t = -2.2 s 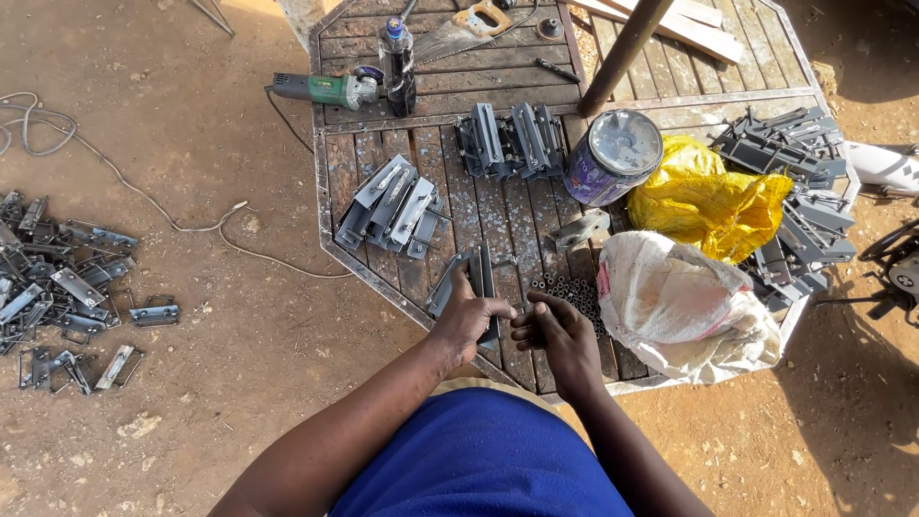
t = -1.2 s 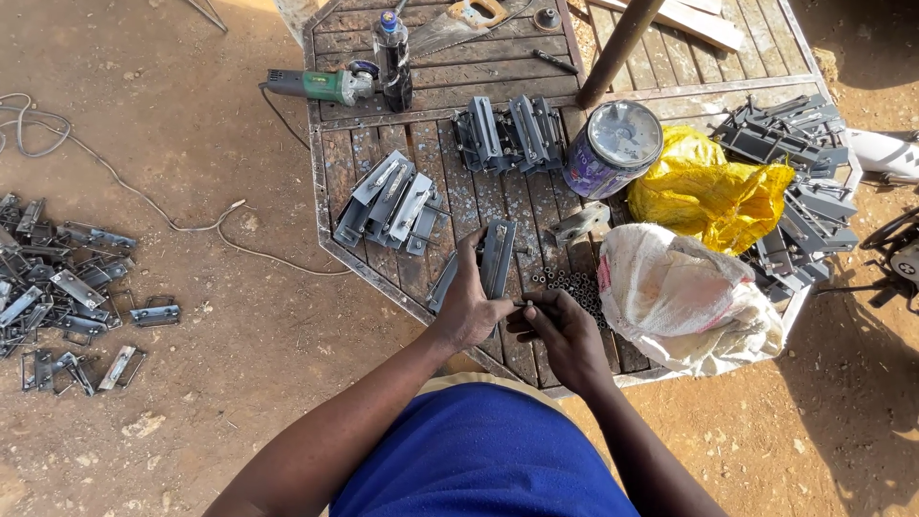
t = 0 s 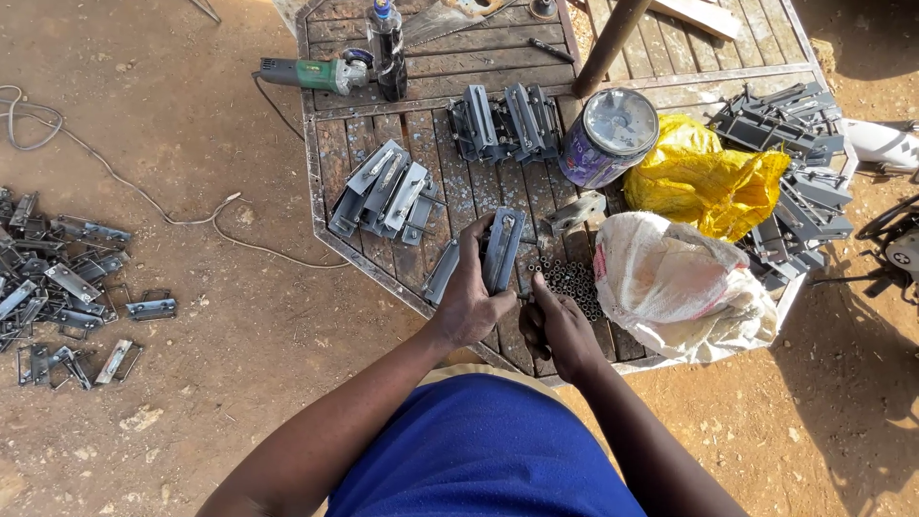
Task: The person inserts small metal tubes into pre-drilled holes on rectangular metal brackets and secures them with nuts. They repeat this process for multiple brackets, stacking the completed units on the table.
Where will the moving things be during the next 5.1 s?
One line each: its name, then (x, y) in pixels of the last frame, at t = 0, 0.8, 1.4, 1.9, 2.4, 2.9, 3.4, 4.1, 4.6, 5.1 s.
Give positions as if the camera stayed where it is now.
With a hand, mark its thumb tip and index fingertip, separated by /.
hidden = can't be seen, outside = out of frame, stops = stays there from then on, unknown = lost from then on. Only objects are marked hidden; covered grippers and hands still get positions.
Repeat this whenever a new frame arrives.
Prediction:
grey metal bracket with bolts: (501, 253) (504, 256) (495, 258) (493, 263) (469, 290) (469, 296) (479, 292) (495, 293) (494, 288) (497, 285)
small metal nut: (526, 296) (524, 297) (527, 298) (522, 301) (513, 309) (506, 315) (504, 312) hidden hidden hidden
left hand: (509, 291)/(496, 211) (516, 293)/(499, 221) (514, 292)/(493, 226) (512, 300)/(488, 234) (493, 312)/(468, 262) (484, 312)/(463, 272) (485, 295)/(475, 259) (496, 260)/(488, 246) (495, 262)/(503, 262) (499, 261)/(510, 259)
right hand: (534, 275)/(542, 325) (536, 280)/(534, 300) (532, 288)/(524, 326) (530, 296)/(517, 313) (563, 286)/(564, 258) (564, 269)/(567, 263) (570, 273)/(568, 270) (533, 275)/(524, 268) (525, 276)/(521, 268) (516, 280)/(514, 262)

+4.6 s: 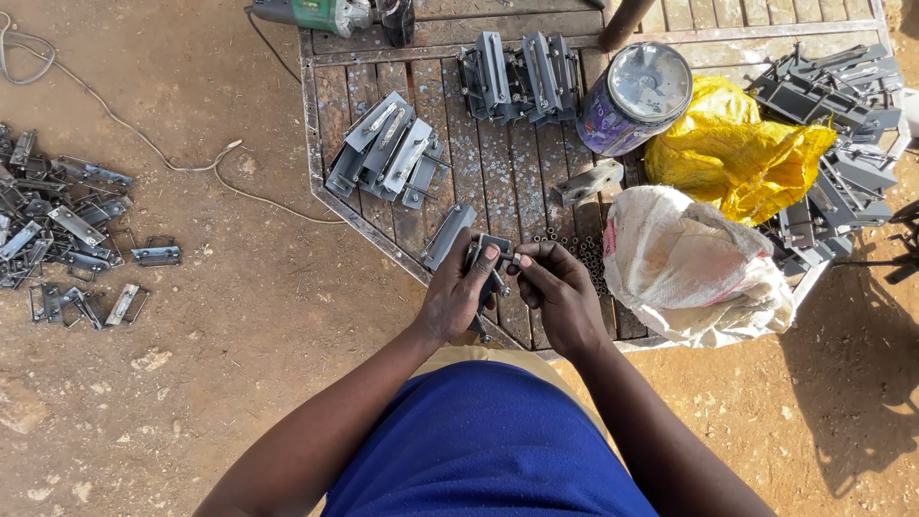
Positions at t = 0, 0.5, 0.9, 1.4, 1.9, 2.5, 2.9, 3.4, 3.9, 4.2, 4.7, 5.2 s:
grey metal bracket with bolts: (490, 273) (493, 271) (500, 265) (511, 259) (522, 261) stops
small metal nut: (517, 258) (522, 257) (526, 252) (544, 252) hidden hidden hidden hidden (547, 260) (550, 258) hidden hidden
left hand: (491, 246)/(502, 244) (496, 245)/(509, 243) (506, 239)/(516, 237) (519, 238)/(523, 234) (529, 244)/(539, 232) (540, 259)/(544, 248) (543, 260)/(551, 250) (541, 277)/(548, 250) (523, 250)/(533, 229) (529, 249)/(533, 226) (535, 251)/(526, 225) (527, 249)/(520, 220)
right hand: (524, 261)/(520, 253) (513, 267)/(512, 248) (520, 253)/(513, 251) (562, 235)/(542, 259) (564, 244)/(542, 267) (545, 247)/(543, 234) (550, 245)/(546, 241) (545, 248)/(544, 244) (541, 276)/(552, 256) (563, 247)/(547, 272) (555, 255)/(542, 262) (547, 254)/(537, 262)

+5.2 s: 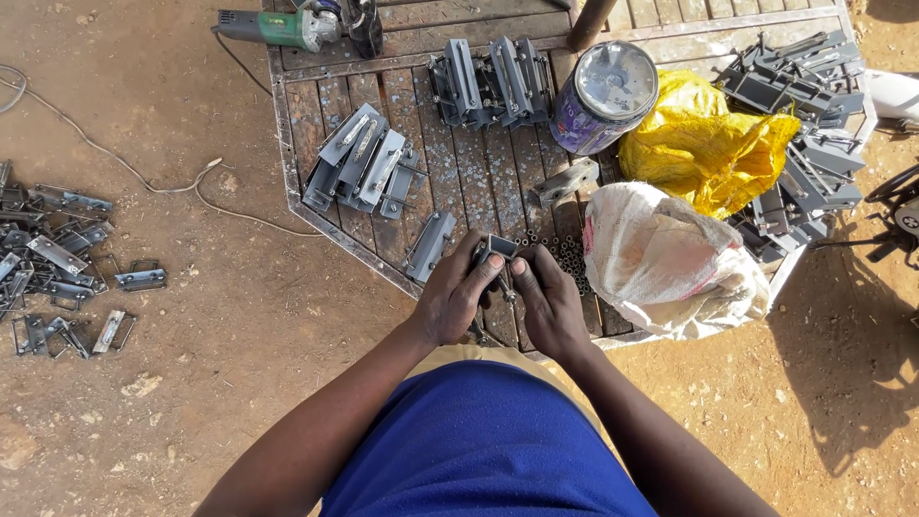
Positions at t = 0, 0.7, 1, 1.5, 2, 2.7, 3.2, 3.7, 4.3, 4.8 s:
grey metal bracket with bolts: (494, 267) (496, 265) (500, 272) (470, 281) (458, 270) (459, 263) (463, 261) (465, 254) stops
small metal nut: hidden hidden hidden (527, 286) (513, 290) (492, 297) (494, 296) (492, 296) (492, 297) hidden
left hand: (495, 256)/(489, 227) (498, 261)/(500, 237) (496, 262)/(497, 237) (471, 240)/(488, 236) (438, 223)/(470, 231) (436, 208)/(454, 208) (441, 210)/(455, 201) (450, 204)/(464, 191) (455, 205)/(468, 188) (447, 200)/(462, 185)
right hand: (515, 261)/(507, 269) (521, 256)/(504, 279) (520, 250)/(523, 294) (528, 256)/(522, 267) (523, 275)/(522, 266) (499, 305)/(493, 295) (495, 306)/(503, 298) (494, 297)/(493, 308) (490, 303)/(490, 295) (493, 294)/(495, 309)

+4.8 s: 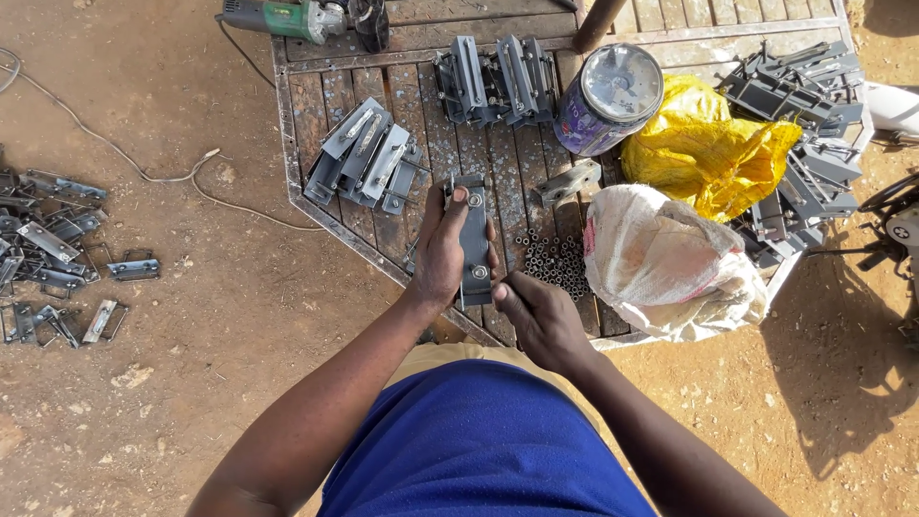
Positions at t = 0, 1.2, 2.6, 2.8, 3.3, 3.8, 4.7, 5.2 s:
grey metal bracket with bolts: (472, 243) (484, 245) (509, 221) (506, 226) (514, 79) (484, 65) (486, 79) (486, 79)
grey metal bracket with bolts: (414, 248) (414, 248) (414, 248) (414, 248) (414, 248) (438, 223) (441, 233) (438, 303)
left hand: (458, 195)/(472, 180) (470, 196)/(483, 179) (503, 169)/(506, 152) (482, 147)/(513, 145) (467, 150)/(461, 169) (453, 198)/(432, 193) (453, 241)/(431, 222) (464, 277)/(438, 279)
right hand: (500, 290)/(502, 306) (509, 290)/(511, 293) (525, 232)/(527, 260) (538, 186)/(493, 193) (530, 61)/(514, 58) (460, 82)/(485, 43) (535, 284)/(547, 273) (530, 252)/(521, 230)

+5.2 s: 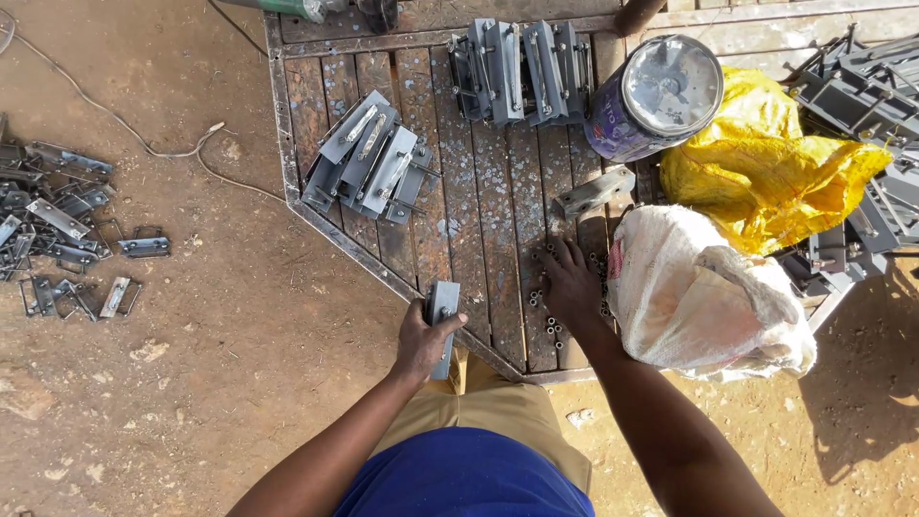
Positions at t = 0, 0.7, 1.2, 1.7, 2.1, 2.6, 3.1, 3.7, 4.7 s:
grey metal bracket with bolts: (442, 327) (437, 335) (440, 333) (441, 335) (446, 332) (460, 320) (459, 327) (465, 317) (440, 311)
left hand: (469, 318)/(442, 313) (469, 322)/(443, 319) (477, 312)/(454, 309) (478, 329)/(457, 324) (482, 331)/(461, 313) (474, 304)/(470, 302) (474, 315)/(474, 314) (472, 342)/(458, 330) (458, 306)/(453, 300)
right hand: (546, 277)/(538, 253) (570, 283)/(578, 274) (584, 274)/(589, 266) (605, 274)/(595, 271) (585, 266)/(564, 259) (544, 319)/(524, 303) (497, 339)/(498, 338) (486, 330)/(487, 369) (555, 323)/(553, 323)

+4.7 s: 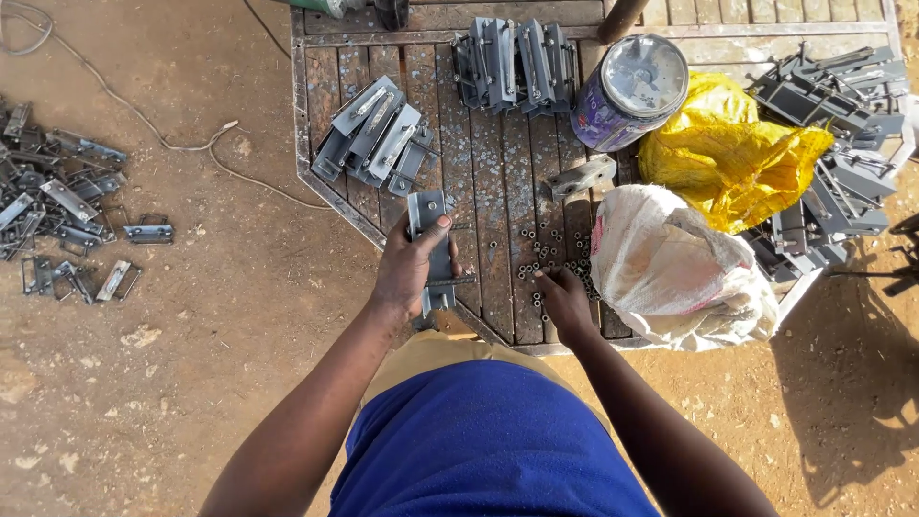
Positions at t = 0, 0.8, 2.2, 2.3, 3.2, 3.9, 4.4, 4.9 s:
grey metal bracket with bolts: (432, 251) (433, 275) (440, 303) (443, 307) (488, 292) (504, 303) (505, 295) (510, 294)
small metal nut: (492, 246) (477, 226) (468, 325) (471, 332) (553, 368) (566, 354) (572, 336) (562, 341)
left hand: (449, 213)/(445, 216) (446, 237)/(440, 246) (474, 267)/(477, 278) (476, 270)/(480, 288) (514, 273)/(511, 265) (532, 283)/(534, 273) (529, 271)/(528, 257) (536, 274)/(541, 257)
right hand: (537, 271)/(536, 276) (478, 230)/(483, 226) (494, 291)/(497, 274) (496, 291)/(498, 272) (565, 256)/(540, 317) (556, 270)/(546, 324) (572, 276)/(544, 295) (554, 292)/(556, 276)

